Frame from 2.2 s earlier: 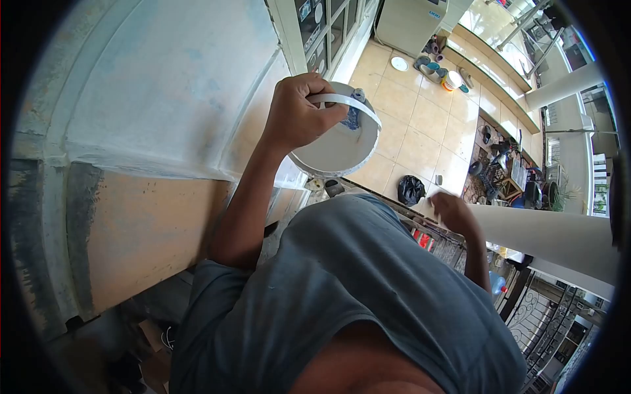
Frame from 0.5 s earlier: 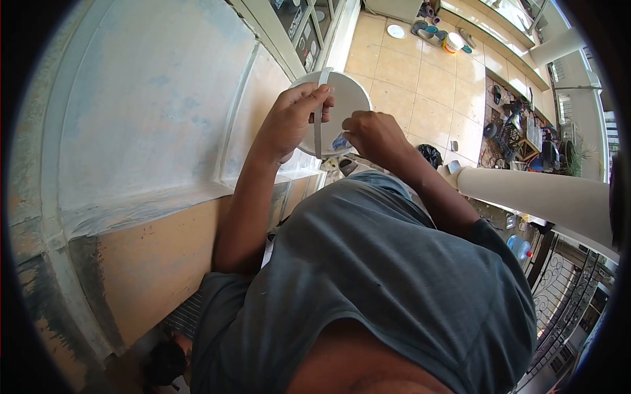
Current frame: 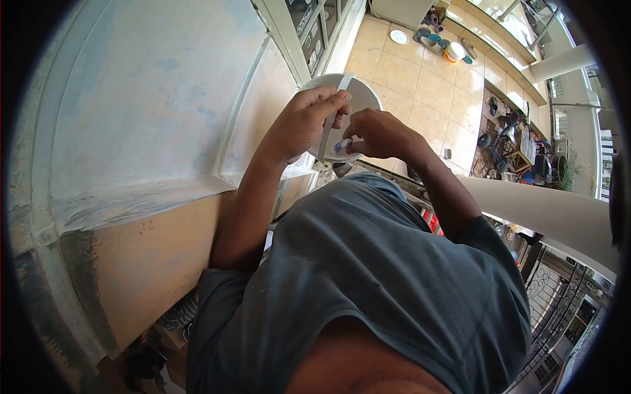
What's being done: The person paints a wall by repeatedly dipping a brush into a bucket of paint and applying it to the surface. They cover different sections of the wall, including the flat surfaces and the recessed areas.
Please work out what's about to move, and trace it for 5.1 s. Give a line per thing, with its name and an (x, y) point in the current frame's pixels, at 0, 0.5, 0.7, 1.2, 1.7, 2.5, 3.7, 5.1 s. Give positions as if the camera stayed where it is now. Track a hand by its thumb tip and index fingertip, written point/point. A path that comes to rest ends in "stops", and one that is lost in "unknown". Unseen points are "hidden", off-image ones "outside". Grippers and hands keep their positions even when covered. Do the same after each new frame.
white paint bucket: (338, 118) (338, 124) (340, 122) (332, 120) (317, 112) (318, 116) (320, 134) (329, 137)
blue-handled paintbrush: (344, 146) (346, 130) (347, 123) (349, 104) (376, 101) (404, 112) hidden hidden
left hand: (342, 94)/(353, 104) (328, 86)/(346, 97) (326, 81)/(345, 93) (311, 76)/(334, 87) (303, 69)/(326, 78) (306, 72)/(326, 82) (265, 64)/(307, 78) (301, 75)/(326, 91)
right hand: (357, 148)/(358, 143) (335, 123)/(331, 117) (334, 122)/(330, 119) (363, 99)/(363, 92) (420, 86)/(412, 88) (438, 93)/(434, 102) unknown

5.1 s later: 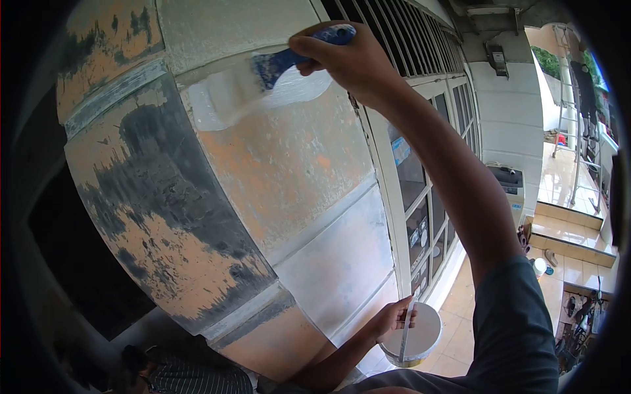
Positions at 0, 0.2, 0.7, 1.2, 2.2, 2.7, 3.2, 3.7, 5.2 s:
blue-handled paintbrush: (276, 65) (353, 56) (315, 57) (334, 61) (244, 70) (320, 244) (259, 113) (319, 259) (259, 67)
right hand: (296, 45)/(297, 44) (369, 41)/(371, 40) (326, 44)/(325, 41) (349, 47)/(350, 46) (267, 50)/(261, 54) (329, 243)/(327, 242) (281, 89)/(275, 94) (335, 261)/(334, 258) (277, 36)/(273, 51)

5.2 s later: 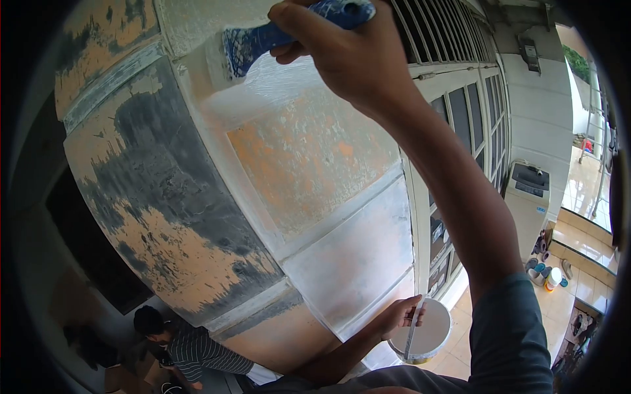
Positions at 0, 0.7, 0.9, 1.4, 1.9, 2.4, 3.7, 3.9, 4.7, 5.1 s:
white paint bucket: (420, 330) (421, 328) (423, 329) (419, 331) (421, 330) (421, 319) (418, 310) (417, 310) (411, 313) (413, 312)
blue-handled paintbrush: (258, 43) (324, 89) (297, 118) (418, 74) (272, 154) (492, 259) (438, 311) (454, 308) (468, 318) (471, 317)
left hand: (418, 296)/(425, 307) (418, 297)/(425, 308) (419, 299)/(425, 310) (420, 299)/(426, 311) (419, 299)/(427, 310) (419, 293)/(427, 304) (417, 284)/(426, 298) (415, 283)/(427, 297) (409, 283)/(423, 300) (408, 282)/(424, 299)
right hand: (277, 5)/(276, 24) (327, 109)/(328, 107) (317, 117)/(314, 107) (432, 69)/(429, 69) (282, 151)/(284, 146) (515, 247)/(512, 244) (444, 308)/(445, 305) (470, 296)/(470, 297) (488, 307)/(484, 310) (489, 304)/(485, 308)

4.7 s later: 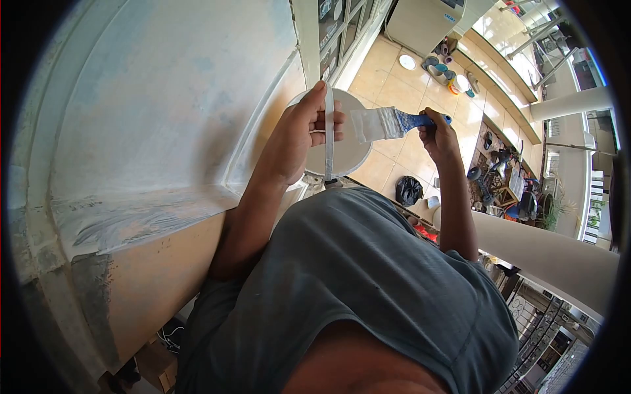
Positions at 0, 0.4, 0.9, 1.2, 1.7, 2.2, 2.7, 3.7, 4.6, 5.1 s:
white paint bucket: (329, 134) (333, 133) (332, 131) (329, 141) (332, 144) (332, 143) (349, 158) (351, 147) (339, 145) (338, 149)
blue-handled paintbrush: (402, 122) (406, 121) (406, 119) (412, 101) hidden hidden hidden hidden hidden hidden
left hand: (312, 81)/(343, 106) (311, 81)/(344, 103) (307, 81)/(342, 102) (299, 95)/(338, 107) (303, 88)/(336, 109) (306, 84)/(339, 106) (313, 90)/(346, 112) (316, 93)/(346, 116) (316, 90)/(343, 111) (320, 90)/(344, 113)
right hand: (429, 111)/(423, 114) (430, 108)/(424, 112) (429, 105)/(423, 110) (443, 86)/(436, 91) unknown

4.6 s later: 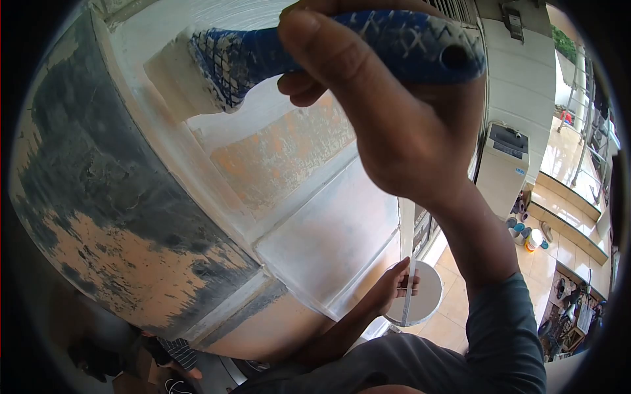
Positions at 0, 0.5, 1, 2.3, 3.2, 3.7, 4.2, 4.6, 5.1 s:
blue-handled paintbrush: (261, 57) (395, 38) (412, 85) (285, 12) (345, 43) (482, 170) (453, 268) stops
right hand: (298, 42)/(303, 37) (425, 42)/(422, 29) (435, 83)/(432, 82) outside (374, 33)/(364, 37) (512, 170)/(508, 164) (461, 256)/(462, 258) (407, 300)/(404, 297) (411, 293)/(409, 291)

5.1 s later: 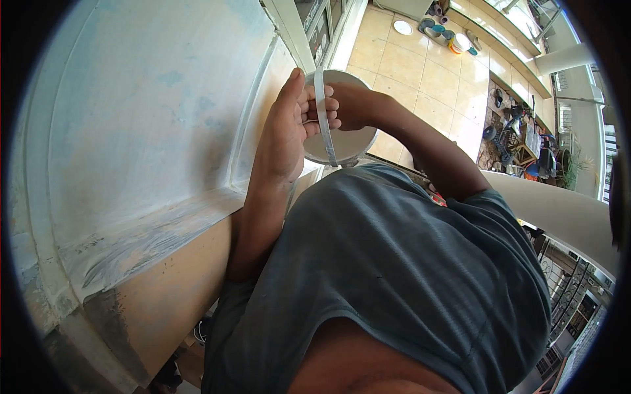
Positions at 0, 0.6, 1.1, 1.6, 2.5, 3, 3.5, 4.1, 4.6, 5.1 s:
white paint bucket: (331, 117) (330, 106) (328, 115) (309, 119) (317, 129) (345, 170) (337, 127) (341, 124) (334, 123) (338, 152)
blue-handled paintbrush: (388, 78) (386, 80) (389, 81) (407, 32) hidden hidden hidden hidden hidden hidden
left hand: (285, 70)/(333, 91) (274, 58)/(328, 75) (272, 69)/(327, 83) (250, 74)/(315, 81) (269, 73)/(330, 90) (269, 75)/(327, 80) (276, 77)/(334, 95) (268, 79)/(331, 94) (275, 77)/(334, 92) (274, 79)/(328, 87)
right hand: (330, 117)/(326, 114) (416, 56)/(407, 60) (417, 59)/(411, 62) (441, 11)/(433, 16) unknown

